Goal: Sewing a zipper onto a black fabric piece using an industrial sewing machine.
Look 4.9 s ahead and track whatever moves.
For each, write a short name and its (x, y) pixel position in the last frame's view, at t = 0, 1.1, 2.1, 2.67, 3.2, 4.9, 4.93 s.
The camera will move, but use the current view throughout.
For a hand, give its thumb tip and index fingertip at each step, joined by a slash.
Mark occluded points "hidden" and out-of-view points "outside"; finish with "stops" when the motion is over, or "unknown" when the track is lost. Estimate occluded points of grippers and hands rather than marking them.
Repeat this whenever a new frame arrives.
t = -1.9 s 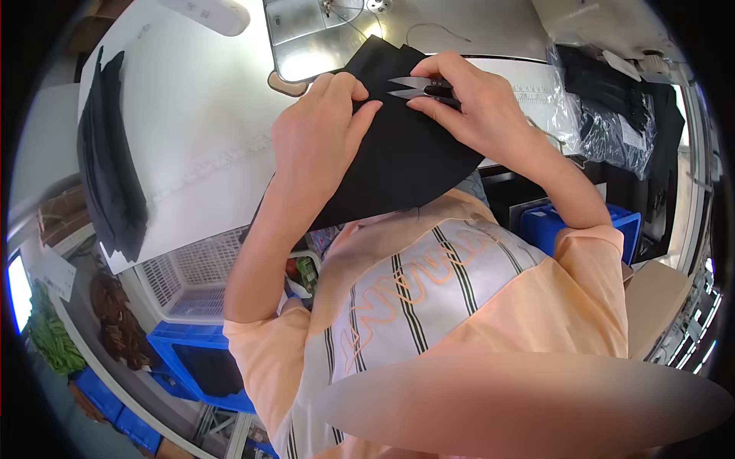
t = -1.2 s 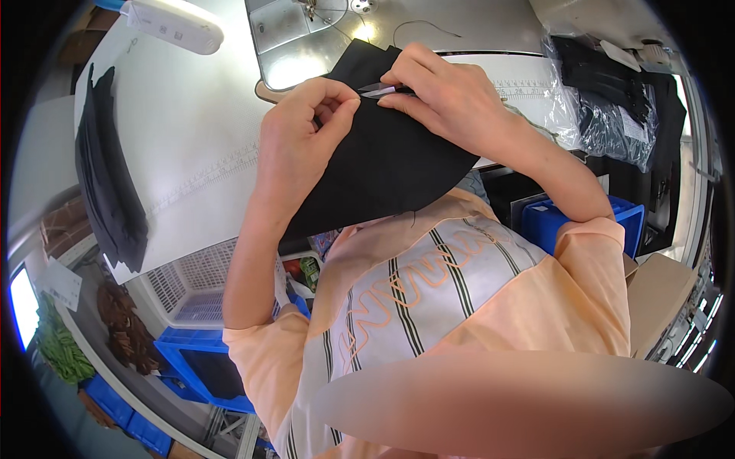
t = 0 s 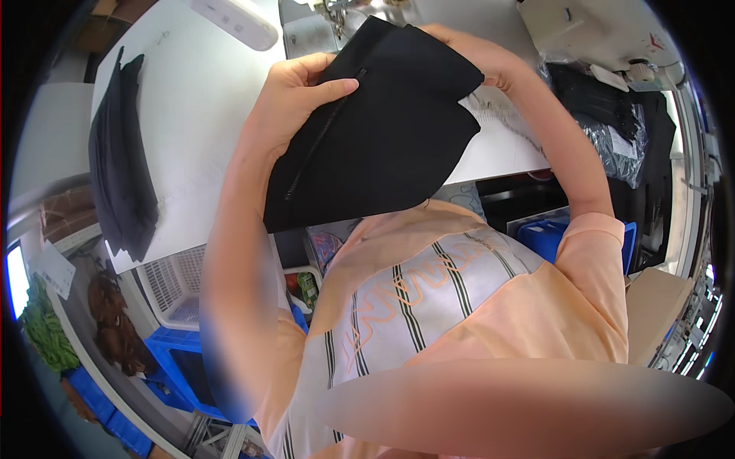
thread snips: hidden (469, 30) (495, 32) hidden hidden hidden hidden
black fabric panel with sewn zipper: (373, 132) (367, 137) (330, 150) (382, 83) (380, 86) (249, 388) (249, 388)
left hand: (357, 85)/(359, 75) (290, 138)/(302, 110) (267, 124)/(274, 106) (281, 72)/(279, 67) (274, 74)/(274, 67) (100, 150)/(99, 159) (104, 145)/(103, 153)
right hand: (409, 51)/(391, 30) (448, 39)/(449, 43) (488, 27)/(498, 7) (449, 16)/(443, 17) (459, 12)/(446, 15) (482, 28)/(478, 13) (483, 28)/(479, 12)

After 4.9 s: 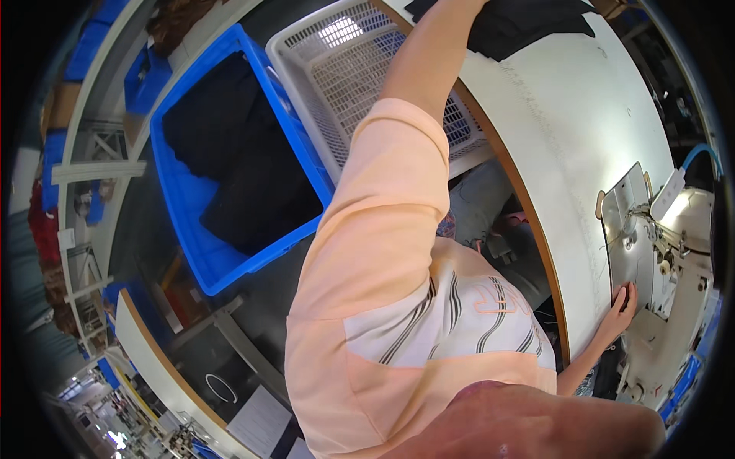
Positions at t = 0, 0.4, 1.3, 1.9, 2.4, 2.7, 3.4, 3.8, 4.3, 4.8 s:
black fabric panel with sewn zipper: (262, 189) (262, 189) (262, 189) (264, 180) (259, 188) (467, 286) (579, 279) (579, 281) (584, 284) (573, 283)
black fabric panel with slot: hidden hidden (546, 80) (562, 126) stops
left hand: outside outside (550, 118)/(556, 109) (233, 164)/(222, 156) (231, 168)/(224, 163) (392, 265)/(402, 249) (551, 208)/(543, 197) (551, 210)/(545, 204) (559, 206)/(554, 197) (539, 291)/(581, 266)
right hand: (625, 289)/(631, 283) (629, 290)/(635, 284) (611, 268)/(622, 251) (579, 194)/(590, 175) (586, 192)/(607, 166) (489, 277)/(518, 219) (602, 285)/(597, 282) (597, 289)/(594, 286) (602, 294)/(596, 290) (552, 284)/(586, 266)

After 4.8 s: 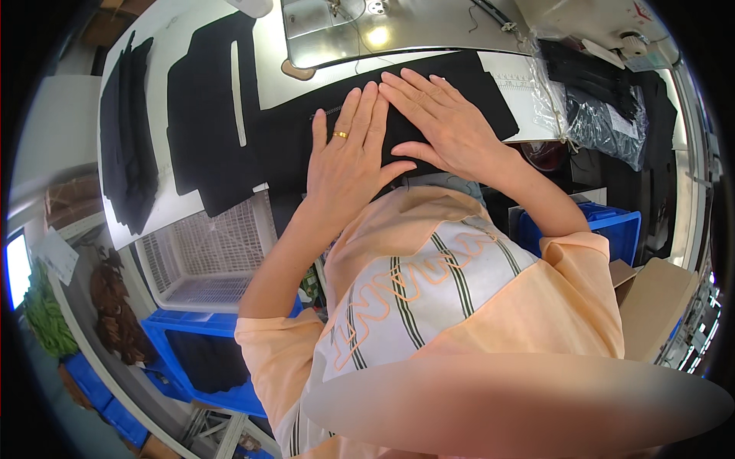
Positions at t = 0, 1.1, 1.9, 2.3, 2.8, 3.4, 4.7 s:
black fabric panel with sewn zipper: (388, 132) (386, 128) (392, 125) (366, 71) (364, 64) (363, 97) (269, 332)
left hand: (406, 164)/(385, 100) (375, 176)/(339, 114) (299, 133)/(283, 87) (274, 60)/(268, 51) (270, 47)/(266, 44) (278, 107)/(276, 77) (276, 349)/(274, 353)
right hand: (399, 147)/(390, 90) (449, 132)/(447, 82) (471, 88)/(472, 48) (443, 17)/(442, 14) (421, 13)/(423, 13) (464, 17)/(467, 21) (419, 22)/(408, 19)

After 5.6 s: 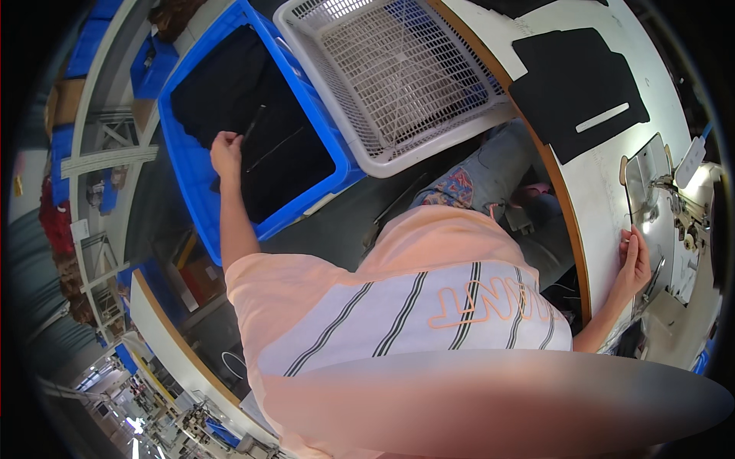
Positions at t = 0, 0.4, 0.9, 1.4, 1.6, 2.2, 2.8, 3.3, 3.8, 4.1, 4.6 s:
black fabric panel with sewn zipper: (270, 132) (416, 128) (596, 217) (592, 228) (592, 226) (591, 232) (589, 243) (588, 239) (589, 236) (588, 234) (586, 240)
left hand: (239, 135)/(231, 134) (351, 124)/(362, 110) (574, 152)/(573, 145) (588, 153)/(576, 146) (590, 158)/(579, 151) (585, 163)/(576, 155) (567, 268)/(610, 246) (560, 253)/(604, 228) (560, 254)/(600, 227) (553, 252)/(598, 221) (568, 212)/(606, 194)
right hand: (635, 239)/(634, 226) (603, 233)/(619, 192) (643, 249)/(638, 241) (627, 261)/(627, 254) (628, 259)/(628, 253) (627, 259)/(623, 260) (589, 264)/(620, 249) (590, 266)/(614, 253) (589, 245)/(612, 230) (588, 253)/(611, 236) (604, 285)/(622, 276)

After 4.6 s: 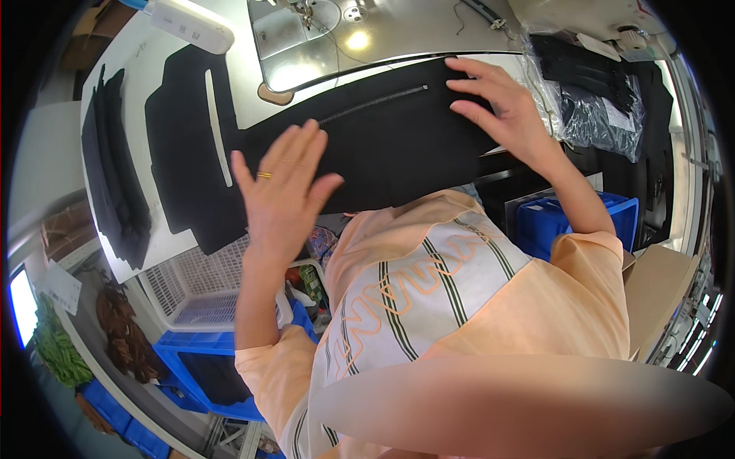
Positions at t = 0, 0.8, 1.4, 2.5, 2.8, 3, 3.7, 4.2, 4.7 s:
black fabric panel with sewn zipper: (377, 140) (348, 72) (347, 75) (357, 173) (211, 370) (249, 392) hidden hidden hidden
black fabric panel with slot: (189, 143) (189, 143) (189, 143) (189, 143) (189, 143) (189, 143) (198, 152) (242, 185) (199, 153)
left hand: (331, 175)/(308, 120) (242, 66)/(236, 58) (240, 69)/(235, 59) (293, 190)/(288, 159) (214, 404)/(201, 394) (247, 415)/(239, 407) (194, 206)/(190, 185) (204, 131)/(183, 108) (164, 72)/(147, 60)
right hand: (452, 109)/(446, 75) (419, 9)/(414, 8) (427, 6)/(420, 5) (401, 46)/(376, 42) (367, 43)/(345, 24) (370, 37)/(348, 21) (247, 163)/(213, 125) (360, 49)/(350, 3) (382, 45)/(381, 17)

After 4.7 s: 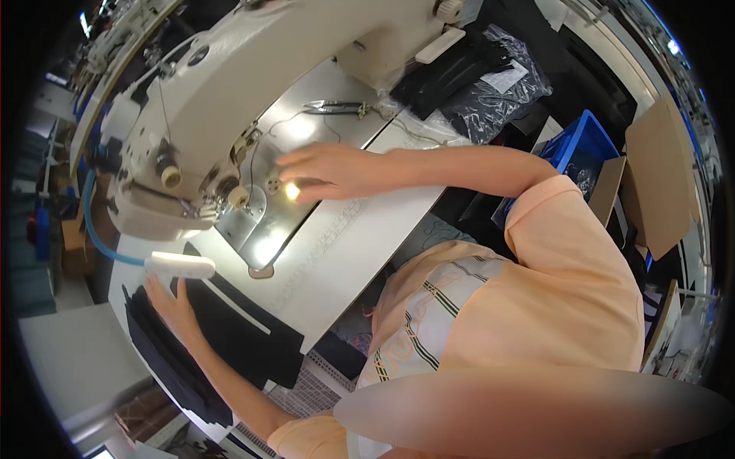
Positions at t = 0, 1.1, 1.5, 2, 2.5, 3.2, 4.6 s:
black rectangular fabric piece: hidden (319, 255) (326, 252) (329, 256) (331, 244) (340, 266) (338, 249)
left hand: (175, 279)/(156, 274) (311, 309)/(305, 290) (313, 309)/(308, 294) (300, 296)/(294, 280) (325, 308)/(312, 292) (316, 283)/(286, 274) (313, 261)/(294, 242)
right hand: (303, 192)/(289, 171) (370, 268)/(332, 247) (377, 232)/(363, 226) (363, 221)/(365, 213) (372, 315)/(324, 289) (425, 281)/(421, 278) (440, 131)/(431, 128)

